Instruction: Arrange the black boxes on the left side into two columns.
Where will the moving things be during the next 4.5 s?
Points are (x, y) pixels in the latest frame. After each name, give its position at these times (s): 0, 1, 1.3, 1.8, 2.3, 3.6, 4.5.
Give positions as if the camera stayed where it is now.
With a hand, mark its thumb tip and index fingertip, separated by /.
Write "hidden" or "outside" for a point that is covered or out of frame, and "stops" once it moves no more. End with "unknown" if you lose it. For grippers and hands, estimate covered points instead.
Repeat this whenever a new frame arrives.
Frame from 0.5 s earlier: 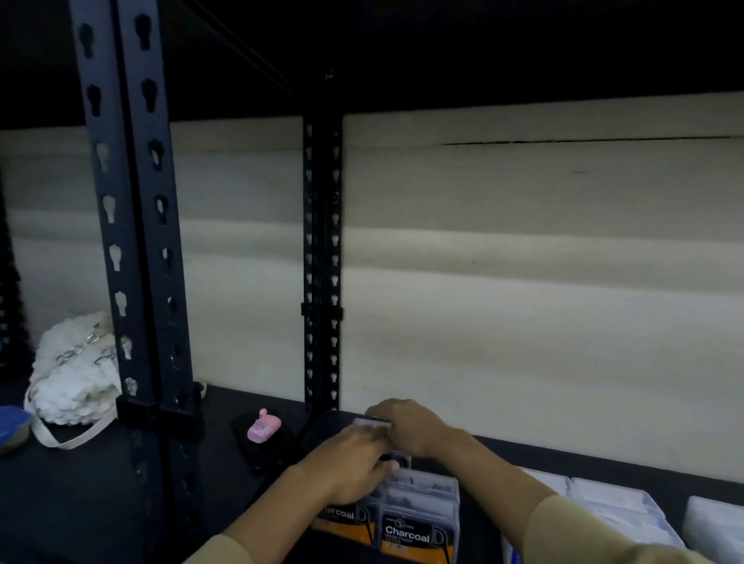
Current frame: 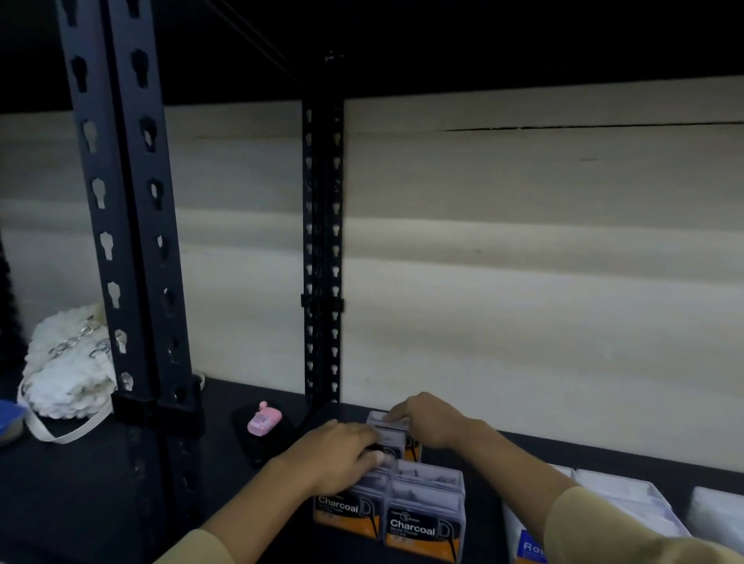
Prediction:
black Charcoal floss pick box: (395, 434) (429, 455) stops
left hand: (385, 452)/(386, 434) (391, 452)/(387, 429) (399, 450)/(386, 418) (390, 461)/(381, 417) (393, 453)/(387, 420) (357, 521)/(374, 416) (365, 515)/(374, 417)
right hand: (418, 420)/(387, 415) (429, 454)/(420, 441) (412, 473)/(420, 427) (395, 508)/(417, 435) (397, 477)/(427, 482) (432, 542)/(426, 433) (427, 539)/(423, 436)

